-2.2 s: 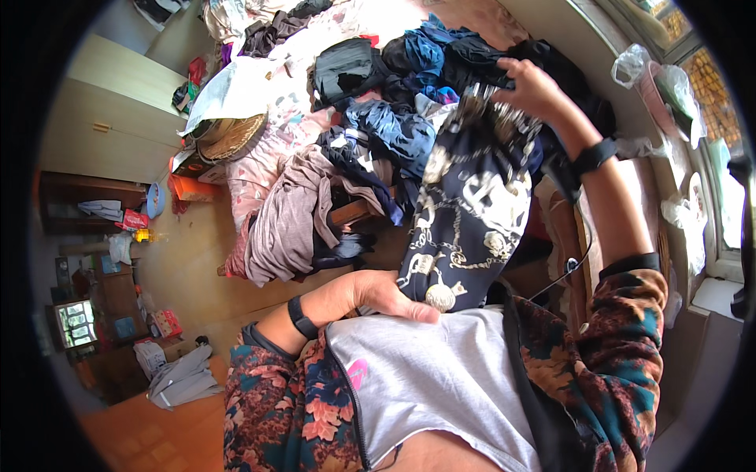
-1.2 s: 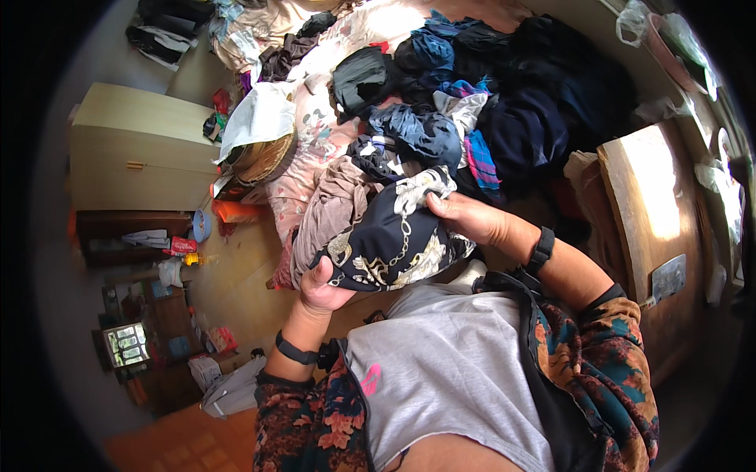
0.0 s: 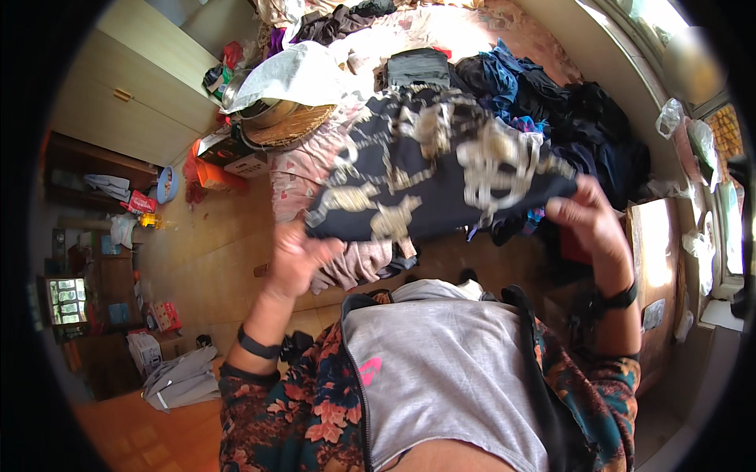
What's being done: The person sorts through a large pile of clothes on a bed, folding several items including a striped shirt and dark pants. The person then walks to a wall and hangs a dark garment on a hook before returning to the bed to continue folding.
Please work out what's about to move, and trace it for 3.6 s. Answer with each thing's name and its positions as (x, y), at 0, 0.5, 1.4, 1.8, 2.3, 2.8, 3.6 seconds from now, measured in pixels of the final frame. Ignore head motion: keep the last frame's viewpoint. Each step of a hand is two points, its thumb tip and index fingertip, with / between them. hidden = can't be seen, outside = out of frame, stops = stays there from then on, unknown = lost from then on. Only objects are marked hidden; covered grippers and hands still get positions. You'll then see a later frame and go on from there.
black garment with cream chain print: (431, 165) (430, 229) (431, 215) (436, 210) (452, 178) (418, 43) (419, 73)
left hand: (339, 245)/(340, 221) (370, 267)/(372, 260) (361, 312)/(362, 311) (333, 329)/(335, 326) (352, 335)/(351, 334) unknown
right hand: (550, 207)/(538, 198) (494, 262)/(491, 265) (463, 226)/(472, 229) (464, 219)/(462, 224) (470, 146)/(456, 148) (431, 46)/(429, 47) (432, 200)/(433, 172)

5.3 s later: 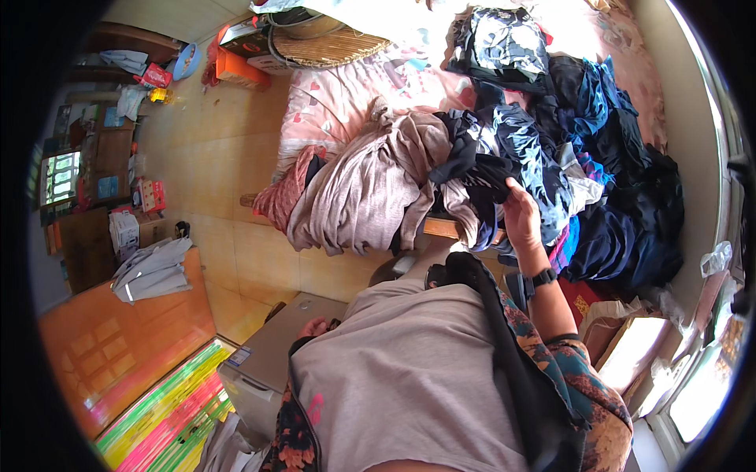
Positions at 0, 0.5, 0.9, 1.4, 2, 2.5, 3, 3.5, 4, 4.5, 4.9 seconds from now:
black-and-white striped shirt with black sleeves: (475, 173) (516, 199) (553, 198) (548, 191) (484, 202) (390, 238) (369, 233) (354, 243) (391, 206) (351, 238) (309, 222)
left hand: (320, 323)/(320, 316) (310, 308)/(310, 301) (306, 298)/(305, 290) (307, 301)/(306, 293) (322, 283)/(320, 272) (320, 241)/(325, 230) (266, 236)/(277, 220) (259, 244)/(266, 225) (271, 220)/(274, 209) (328, 230)/(330, 204) (293, 191)/(286, 153)
right hand: (520, 189)/(506, 180) (596, 239)/(594, 232) (640, 240)/(641, 230) (528, 196)/(534, 175) (469, 225)/(463, 220) (426, 274)/(417, 265) (467, 247)/(467, 236) (420, 219)/(416, 213) (485, 138)/(465, 136) (275, 349)/(260, 342) (319, 350)/(290, 349)

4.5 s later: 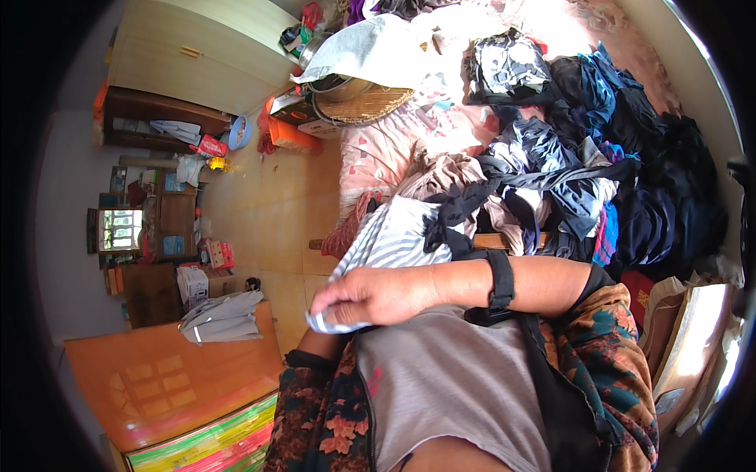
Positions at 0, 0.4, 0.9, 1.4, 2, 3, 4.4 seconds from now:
black-and-white striped shirt with black sleeves: (399, 238) (363, 221) (347, 225) (342, 210) (331, 246) (367, 235) (442, 198)
left hand: (384, 242)/(384, 222) (350, 203)/(342, 179) (329, 186)/(319, 160) (332, 182)/(316, 158) (328, 216)/(323, 190) (330, 192)/(331, 170) (395, 267)/(406, 241)
right hand: (333, 318)/(322, 317) (373, 324)/(347, 325) (380, 209)/(370, 172) (354, 265)/(348, 251) (393, 277)/(379, 280) (396, 316)/(398, 304) (487, 114)/(473, 122)

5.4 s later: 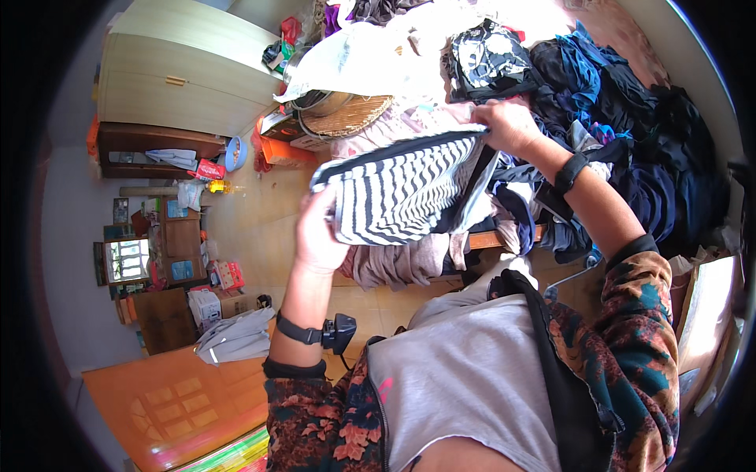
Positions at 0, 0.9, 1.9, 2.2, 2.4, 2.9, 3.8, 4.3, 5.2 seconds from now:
black-and-white striped shirt with black sleeves: (404, 189) (440, 186) (470, 192) (447, 186) (450, 212) (467, 199) (438, 205) (442, 200) (444, 227)
left hand: (331, 190)/(348, 175) (386, 197)/(404, 186) (419, 236)/(424, 218) (423, 199)/(429, 194) (431, 247)/(444, 246) (433, 254)/(428, 246) (313, 217)/(318, 217) (303, 236)/(302, 230) (400, 241)/(393, 231)
right hand: (484, 132)/(478, 122) (471, 122)/(471, 108) (446, 161)/(426, 146) (413, 189)/(393, 170) (426, 191)/(421, 172) (436, 179)/(426, 158) (507, 124)/(489, 133) (563, 127)/(548, 125) (490, 214)/(488, 211)

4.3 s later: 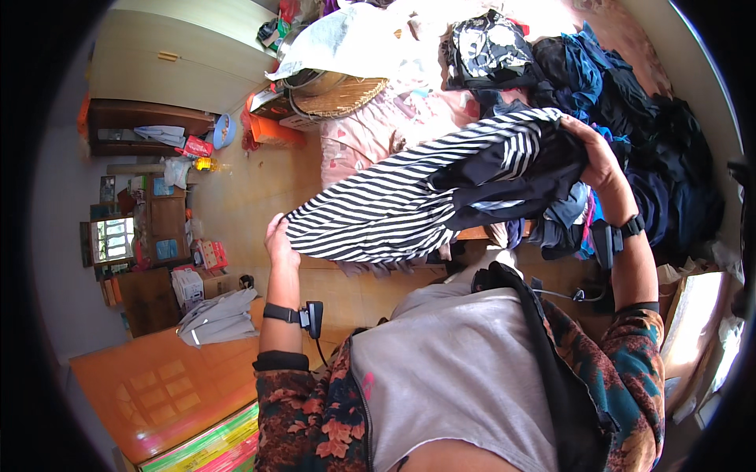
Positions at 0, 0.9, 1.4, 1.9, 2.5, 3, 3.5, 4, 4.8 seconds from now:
black-and-white striped shirt with black sleeves: (431, 189) (431, 216) (426, 222) (430, 216) (419, 220) stops
left hand: (286, 219)/(286, 212) (386, 227)/(379, 217) (443, 218)/(440, 216) (432, 212)/(439, 202) (391, 231)/(397, 212) (391, 228)/(397, 213) (393, 226)/(395, 217) (392, 223)/(398, 217) (422, 237)/(415, 229)
right hand: (563, 125)/(548, 121) (480, 206)/(478, 203) (502, 207)/(495, 206) (497, 243)/(490, 239) (446, 206)/(449, 211) (425, 211)/(427, 221) (430, 209)/(435, 219) (425, 220)/(432, 235) (454, 223)/(459, 230)

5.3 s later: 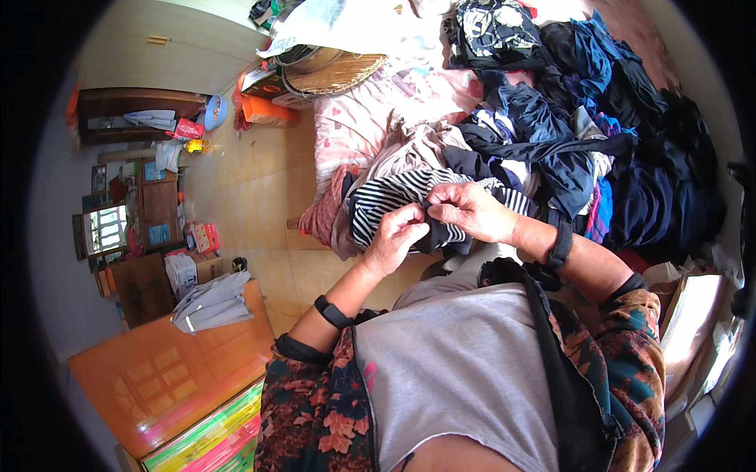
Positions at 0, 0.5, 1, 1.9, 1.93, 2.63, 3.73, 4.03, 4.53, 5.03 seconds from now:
black-and-white striped shirt with black sleeves: (419, 201) (433, 208) (431, 206) (418, 211) (415, 211) (411, 213) (420, 200) (373, 194) (351, 295) (434, 187)
left hand: (423, 225)/(421, 230) (443, 232)/(453, 237) (431, 212)/(439, 209) (373, 212)/(383, 204) (357, 207)/(367, 201) (263, 209)/(270, 204) (330, 172)/(333, 174) (197, 158)/(210, 159) (158, 243)/(164, 235) (231, 112)/(231, 107)
right hand: (433, 212)/(437, 215) (402, 273)/(403, 270) (405, 267)/(412, 266) (476, 229)/(475, 214) (480, 223)/(479, 213) (529, 167)/(524, 168) (547, 163)/(537, 157) (588, 107)/(575, 88) (691, 182)/(692, 148) (626, 61)/(623, 45)

